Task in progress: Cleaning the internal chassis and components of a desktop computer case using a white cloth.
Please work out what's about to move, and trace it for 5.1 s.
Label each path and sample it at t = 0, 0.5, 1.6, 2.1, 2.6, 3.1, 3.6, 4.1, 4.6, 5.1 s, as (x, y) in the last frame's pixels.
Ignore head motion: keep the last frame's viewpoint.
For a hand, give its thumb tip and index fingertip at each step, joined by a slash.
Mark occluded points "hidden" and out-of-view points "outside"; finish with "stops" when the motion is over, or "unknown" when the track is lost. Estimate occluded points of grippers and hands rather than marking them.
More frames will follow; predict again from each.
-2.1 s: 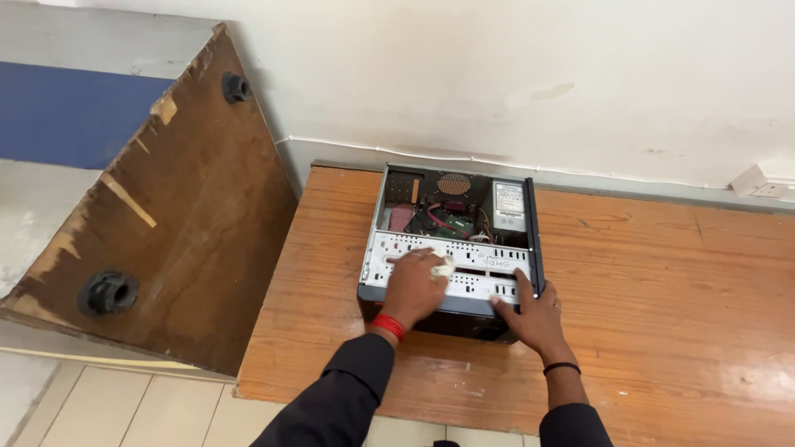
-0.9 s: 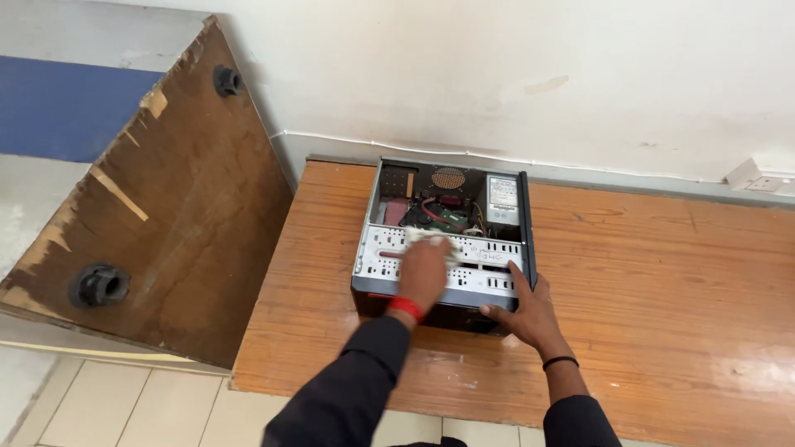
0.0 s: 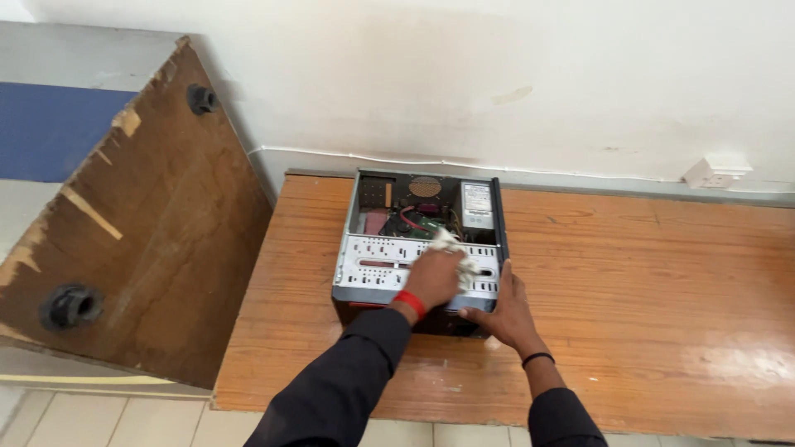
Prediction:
white cloth: (452, 255) (389, 260) (445, 262) (437, 264) (472, 260) (424, 258) (466, 261) (416, 261) (450, 265) (493, 259)
left hand: (454, 273)/(463, 261) (394, 277)/(397, 263) (453, 288)/(458, 265) (428, 261)/(419, 238) (399, 272)/(399, 248) (402, 273)/(401, 248) (405, 274)/(397, 249) (408, 282)/(403, 254) (428, 314)/(416, 258) (424, 314)/(422, 262)
right hand: (460, 310)/(511, 259) (459, 309)/(501, 261) (461, 309)/(497, 259) (443, 282)/(455, 266) (484, 282)/(482, 261) (437, 277)/(431, 262) (478, 281)/(480, 261) (423, 289)/(420, 269) (470, 298)/(458, 276) (515, 287)/(504, 264)

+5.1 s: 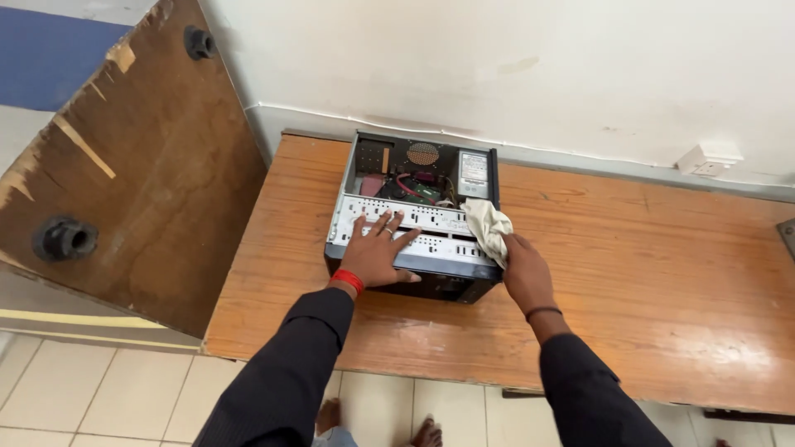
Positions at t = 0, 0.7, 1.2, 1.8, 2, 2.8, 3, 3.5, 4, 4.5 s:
white cloth: (487, 228) (426, 234) (482, 218) (473, 210) (471, 224) (480, 183) (483, 187) (484, 230) (482, 189) (479, 232)
left hand: (417, 278)/(417, 229) (392, 286)/(406, 231) stops
right hand: (507, 256)/(497, 234) (440, 272)/(429, 245) (484, 243)/(488, 214) (466, 230)/(479, 213) (466, 252)/(473, 229) (489, 179)/(497, 159) (490, 186)/(495, 175) (493, 251)/(497, 225) (493, 192)/(502, 166) (496, 254)/(494, 228)

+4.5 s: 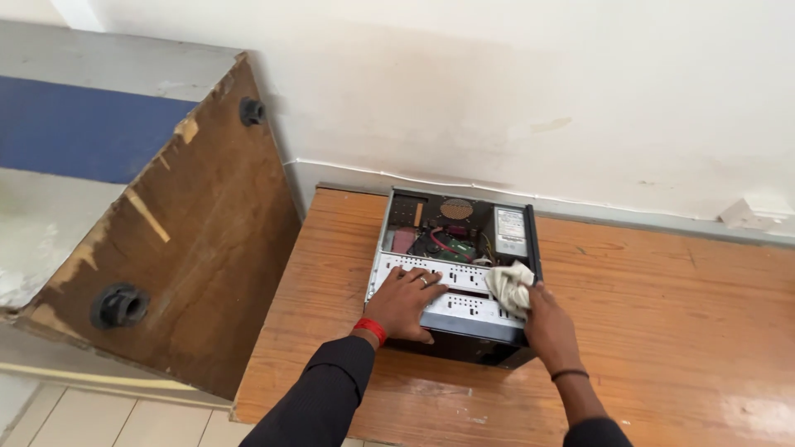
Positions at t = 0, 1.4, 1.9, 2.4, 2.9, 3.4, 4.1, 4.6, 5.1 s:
white cloth: (511, 287) (503, 294) (489, 268) (467, 290) (483, 277) (437, 286) (531, 271) (526, 252) (531, 288)
left hand: (428, 343)/(442, 288) (424, 340)/(441, 283) (426, 340)/(441, 283) (429, 344)/(438, 277) (431, 339)/(438, 270) (429, 338)/(438, 263) (432, 339)/(438, 274) stops
right hand: (530, 311)/(526, 283) (519, 321)/(519, 290) (508, 281)/(508, 252) (497, 321)/(476, 294) (481, 300)/(491, 278) (435, 309)/(432, 301) (533, 286)/(532, 273) (525, 269)/(526, 253) (531, 308)/(530, 287)

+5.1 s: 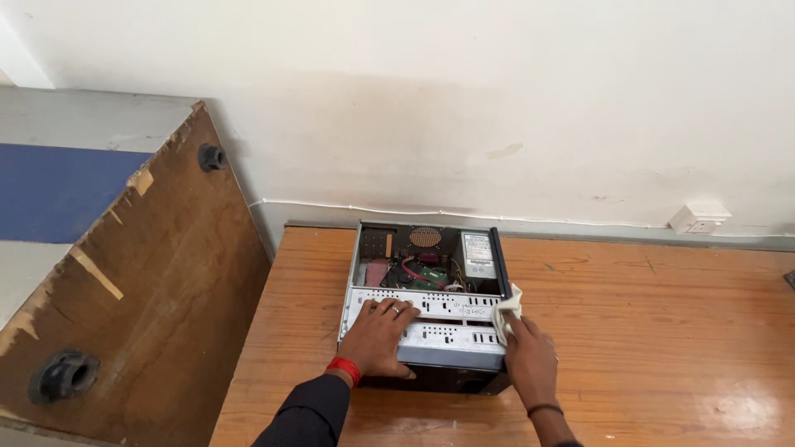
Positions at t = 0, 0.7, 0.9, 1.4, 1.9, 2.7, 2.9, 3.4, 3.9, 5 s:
white cloth: (507, 313) (496, 251) (494, 245) (502, 291) (411, 331) (430, 322) (366, 299) (420, 309) (425, 321) (373, 313)
left hand: (411, 377)/(413, 310) (412, 376)/(416, 314) (413, 376)/(417, 316) (412, 378)/(418, 317) (421, 366)/(413, 291) (436, 334)/(423, 316) (375, 310)/(366, 295) (424, 329)/(430, 310) (423, 338)/(431, 325) (380, 326)/(372, 319)
right hand: (509, 334)/(506, 312) (498, 270)/(496, 252) (498, 263)/(492, 245) (521, 299)/(519, 261) (413, 328)/(416, 302) (468, 392)/(472, 325) (470, 394)/(473, 327) (469, 394)/(474, 327) (470, 391)/(472, 325) (472, 379)/(472, 326)

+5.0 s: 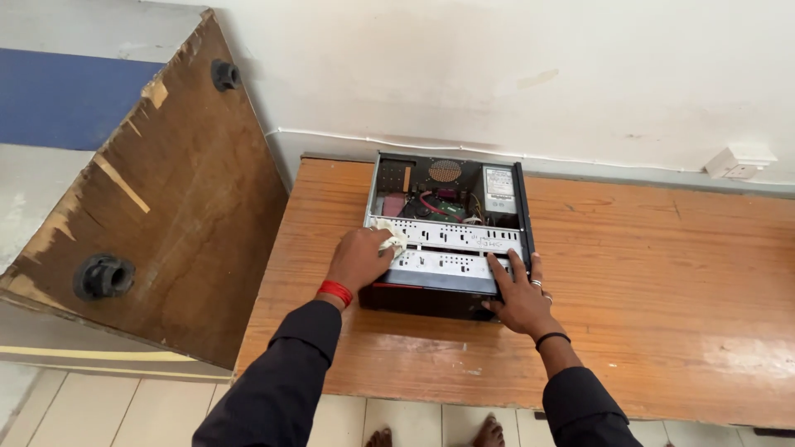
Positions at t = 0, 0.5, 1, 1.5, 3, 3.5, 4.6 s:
white cloth: (391, 238) (440, 229) (429, 228) (428, 214) (440, 257) (504, 256) (485, 252)
left hand: (398, 251)/(391, 244) (438, 248)/(440, 243) (436, 241)/(439, 231) (432, 223)/(437, 215) (421, 250)/(412, 227) stops
right hand: (486, 306)/(489, 257) (490, 306)/(493, 254) (487, 312)/(493, 256) (482, 307)/(501, 252) (438, 267)/(457, 269) (505, 267)/(525, 248) (489, 266)/(502, 241)

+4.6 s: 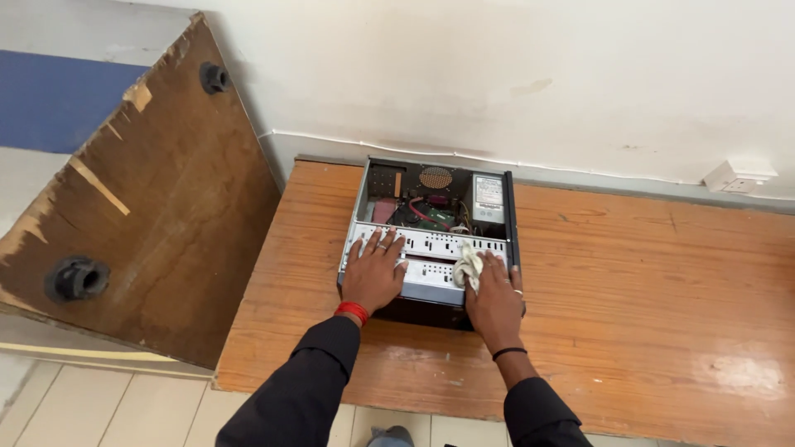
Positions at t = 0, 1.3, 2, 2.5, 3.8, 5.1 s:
white cloth: (468, 266) (432, 273) (458, 266) (481, 257) (390, 249) (374, 236)
left hand: (404, 263)/(401, 238) (388, 261)/(402, 239) (389, 263)/(398, 238) (386, 260)/(390, 233) (384, 251)/(389, 226) (407, 254)/(401, 243)
right hand: (472, 280)/(486, 254) (441, 294)/(438, 261) (451, 275)/(463, 257) (501, 277)/(508, 238) (396, 258)/(392, 241) (457, 308)/(476, 266)

